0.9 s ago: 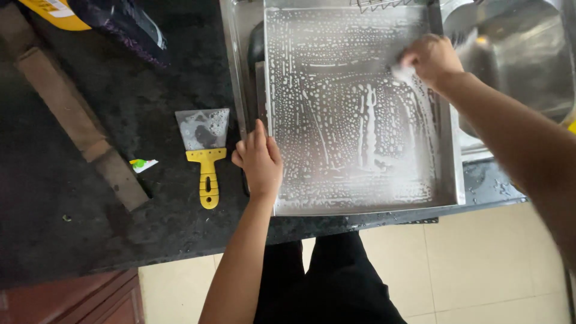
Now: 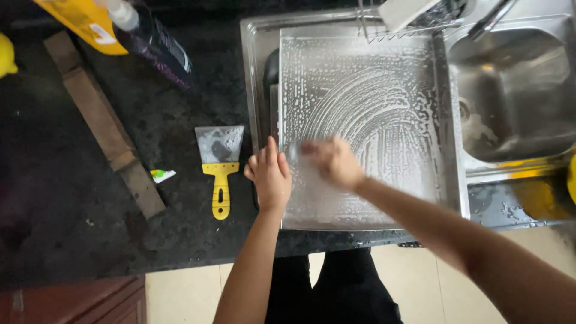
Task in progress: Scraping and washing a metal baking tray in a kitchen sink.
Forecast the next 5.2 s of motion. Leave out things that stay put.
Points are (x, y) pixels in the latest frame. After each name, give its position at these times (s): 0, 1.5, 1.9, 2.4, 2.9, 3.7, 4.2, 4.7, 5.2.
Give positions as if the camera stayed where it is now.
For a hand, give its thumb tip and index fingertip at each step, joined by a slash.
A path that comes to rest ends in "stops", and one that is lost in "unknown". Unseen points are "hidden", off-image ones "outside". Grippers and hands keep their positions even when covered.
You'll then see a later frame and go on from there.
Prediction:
metal baking tray: (367, 131) (476, 142) (464, 144) (432, 156) (417, 168) stops
gray mesh scouring cloth: (311, 151) outside (464, 65) (380, 15) (380, 24) stops
chrome faucet handle: hidden (447, 14) (447, 14) (447, 14) (447, 14) (449, 16) (476, 23) stops
left hand: (282, 156)/(270, 139) (421, 175)/(417, 167) (394, 183)/(387, 175) (376, 198)/(370, 189) (398, 113)/(397, 113) (405, 46)/(403, 50) (440, 79)/(415, 82) (404, 60)/(378, 75) (401, 72)/(373, 87)
right hand: (322, 158)/(305, 159) outside (470, 58)/(466, 55) (394, 18)/outside (457, 19)/(450, 24) (432, 39)/(441, 18) (406, 68)/(375, 92) (388, 86)/(360, 100) (390, 78)/(373, 81)

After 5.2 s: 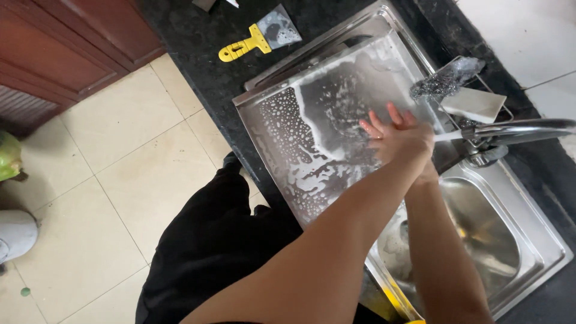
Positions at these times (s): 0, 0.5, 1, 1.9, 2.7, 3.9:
metal baking tray: (340, 133) (340, 133) (340, 133) (332, 107) (327, 93) (336, 93)
left hand: (416, 120)/(392, 112) (432, 129)/(419, 134) (392, 147)/(396, 146) (268, 92)/(279, 73) (269, 90)/(278, 73) (267, 88)/(276, 73)
right hand: (408, 124)/(397, 111) (429, 126)/(411, 121) (407, 141)/(401, 147) (297, 202)/(286, 185) (362, 151)/(365, 132) (255, 137)/(254, 125)

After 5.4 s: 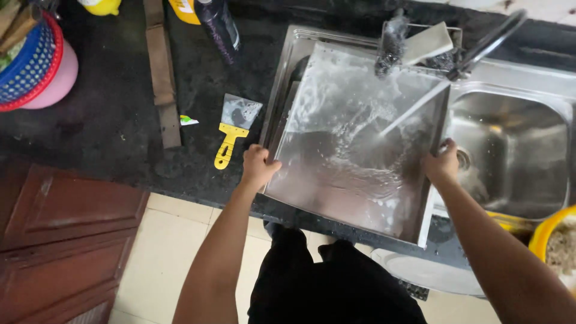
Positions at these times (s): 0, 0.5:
metal baking tray: (358, 142) (342, 160)
left hand: (278, 163)/(264, 162) (281, 98)/(288, 105)
right hand: (432, 150)/(453, 138) (393, 174)/(397, 175)

